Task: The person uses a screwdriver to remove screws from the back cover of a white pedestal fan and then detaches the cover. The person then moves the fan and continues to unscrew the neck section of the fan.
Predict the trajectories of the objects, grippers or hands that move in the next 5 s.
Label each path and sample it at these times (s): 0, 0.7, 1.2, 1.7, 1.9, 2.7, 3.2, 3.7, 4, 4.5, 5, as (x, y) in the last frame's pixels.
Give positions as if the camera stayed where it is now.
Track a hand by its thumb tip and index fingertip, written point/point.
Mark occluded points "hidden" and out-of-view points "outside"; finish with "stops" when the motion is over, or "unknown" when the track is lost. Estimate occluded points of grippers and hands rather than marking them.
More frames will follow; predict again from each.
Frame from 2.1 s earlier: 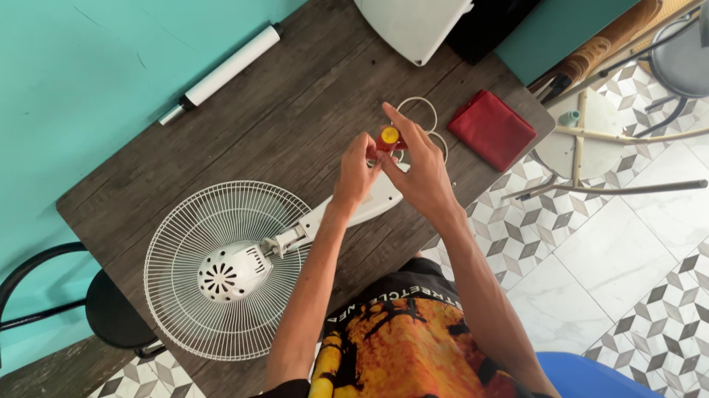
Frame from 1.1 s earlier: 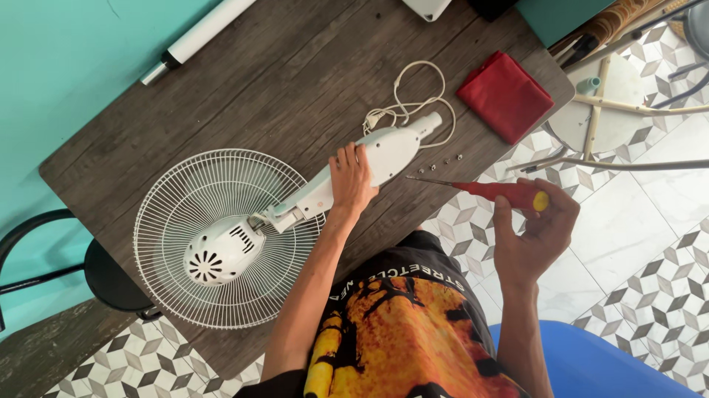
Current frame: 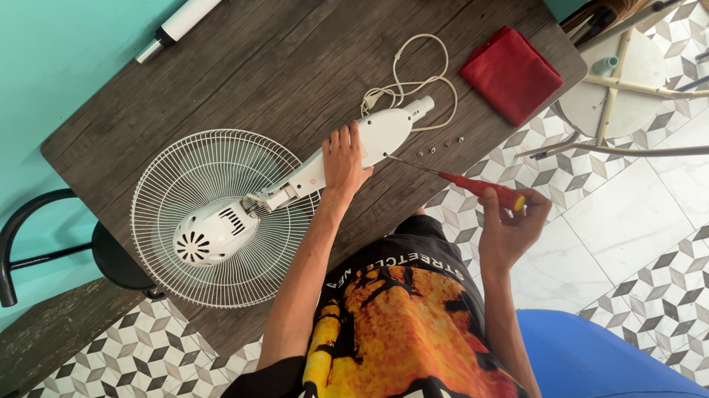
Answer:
red screwdriver with yellow cap: (460, 181) (456, 181) (457, 185) (450, 178) (449, 176) (455, 173) (453, 179) (436, 183) (438, 182) (440, 174) (450, 176)
right hand: (490, 190)/(518, 192) (480, 193)/(506, 184) (491, 184)/(504, 192) (471, 199)/(479, 181) (470, 183)/(486, 167) (487, 175)/(498, 168) (472, 194)/(492, 166) (434, 190)/(443, 181) (437, 185)/(445, 180) (436, 183)/(444, 174) (452, 192)/(454, 180)

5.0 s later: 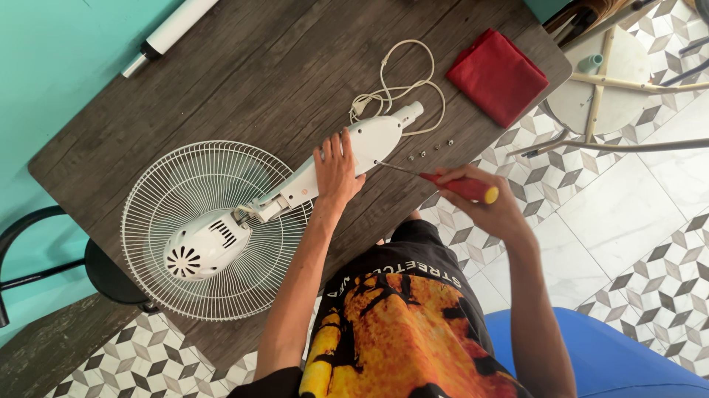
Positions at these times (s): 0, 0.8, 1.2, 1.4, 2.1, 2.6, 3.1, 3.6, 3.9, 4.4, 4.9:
red screwdriver with yellow cap: (440, 180) (436, 178) (438, 181) (439, 181) (439, 190) (435, 193) (432, 204) (428, 210) (428, 216) (430, 220) (435, 218)
left hand: (363, 175)/(343, 129) (419, 180)/(435, 155) (411, 183)/(431, 169) (413, 181)/(432, 167) (352, 177)/(349, 130) (345, 174)/(342, 130) stops
right hand: (442, 196)/(443, 184) (432, 191)/(438, 178) (442, 193)/(463, 171) (445, 191)/(465, 180) (456, 210)/(472, 173) (459, 202)/(472, 205) (446, 224)/(457, 203) (451, 232)/(461, 203) (448, 247)/(457, 213) (454, 244)/(460, 227) (461, 243)/(466, 230)

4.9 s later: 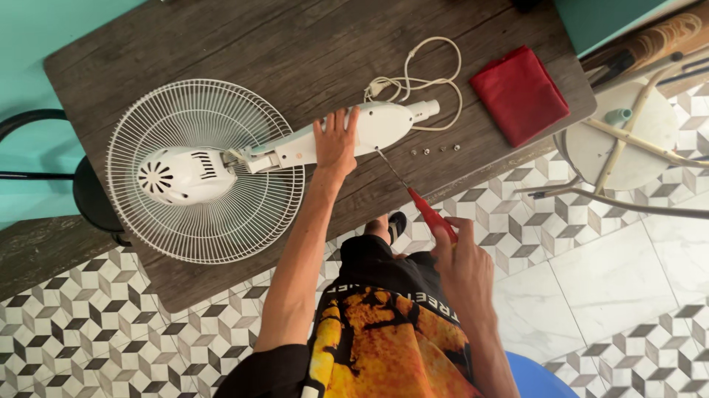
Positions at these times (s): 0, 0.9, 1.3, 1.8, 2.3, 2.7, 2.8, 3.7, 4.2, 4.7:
right hand: (438, 232)/(447, 222) (441, 227)/(463, 209) (439, 232)/(462, 209) (444, 231)/(458, 212) (441, 230)/(454, 215) (449, 227)/(454, 221) (443, 229)/(453, 220) (430, 234)/(464, 213) (431, 229)/(457, 206) (442, 229)/(464, 207)

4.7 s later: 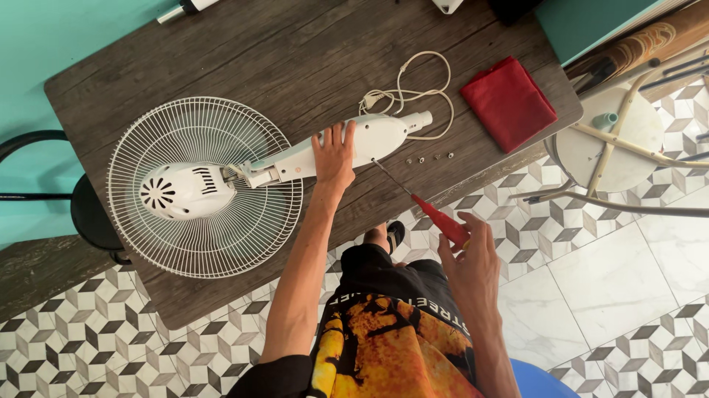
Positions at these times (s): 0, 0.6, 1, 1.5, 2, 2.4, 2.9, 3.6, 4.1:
red screwdriver with yellow cap: (424, 206) (420, 208) (420, 208) (421, 214) (415, 216) (421, 214) (423, 214) (419, 220) (400, 217)
left hand: (344, 159)/(353, 121) (345, 161)/(353, 121) (345, 158)/(353, 122) (346, 159)/(354, 122) (345, 160)/(354, 122) (346, 161)/(351, 122) (347, 163)/(351, 121) (337, 161)/(348, 118) (304, 178)/(300, 151)
right hand: (443, 237)/(463, 214) (438, 242)/(455, 218) (441, 240)/(458, 211) (442, 238)/(459, 218) (443, 239)/(445, 229) (439, 250)/(454, 223) (443, 248)/(459, 221) (434, 253)/(446, 232) (426, 245)/(436, 235)

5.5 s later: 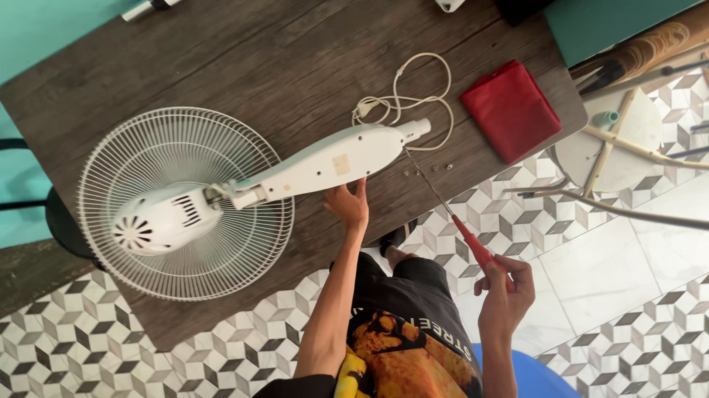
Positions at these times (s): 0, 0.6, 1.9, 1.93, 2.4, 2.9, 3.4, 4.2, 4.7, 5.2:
red screwdriver with yellow cap: (462, 228) (485, 206) (440, 202) (439, 202) (425, 208) (387, 238) (377, 240) (358, 214) (370, 221) (351, 230)
left hand: (364, 177)/(341, 170) (394, 191)/(387, 187) (366, 182)/(350, 138) (366, 182)/(350, 138) (365, 183)/(350, 137) (301, 199)/(290, 166) (301, 191)/(283, 164) (305, 198)/(284, 166) stops
right hand: (492, 263)/(495, 260) (521, 234)/(525, 231) (470, 231)/(480, 227) (469, 232)/(478, 227) (450, 239)/(461, 233) (418, 262)/(427, 255) (401, 265)/(412, 260) (380, 239)/(388, 220) (401, 237)/(413, 228) (364, 256)/(393, 219)

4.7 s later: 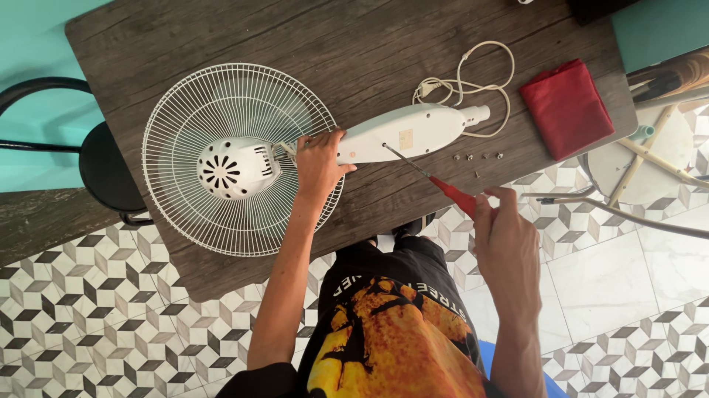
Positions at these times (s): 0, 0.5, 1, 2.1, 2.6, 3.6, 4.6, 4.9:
red screwdriver with yellow cap: (444, 187) (438, 188) (437, 194) (441, 193) (415, 208) (389, 195) (377, 195) (381, 199)
left hand: (355, 169)/(341, 133) (355, 167)/(341, 134) (352, 164)/(342, 135) (351, 160)/(344, 131) (350, 164)/(345, 131) (349, 161)/(343, 129) (350, 160)/(344, 127) (365, 174)/(361, 131)
right hand: (478, 203)/(486, 198) (446, 215)/(485, 180) (454, 225)/(470, 196) (458, 218)/(480, 191) (435, 230)/(457, 227) (408, 204)/(432, 206) (389, 227)/(393, 214) (393, 232)/(402, 215)

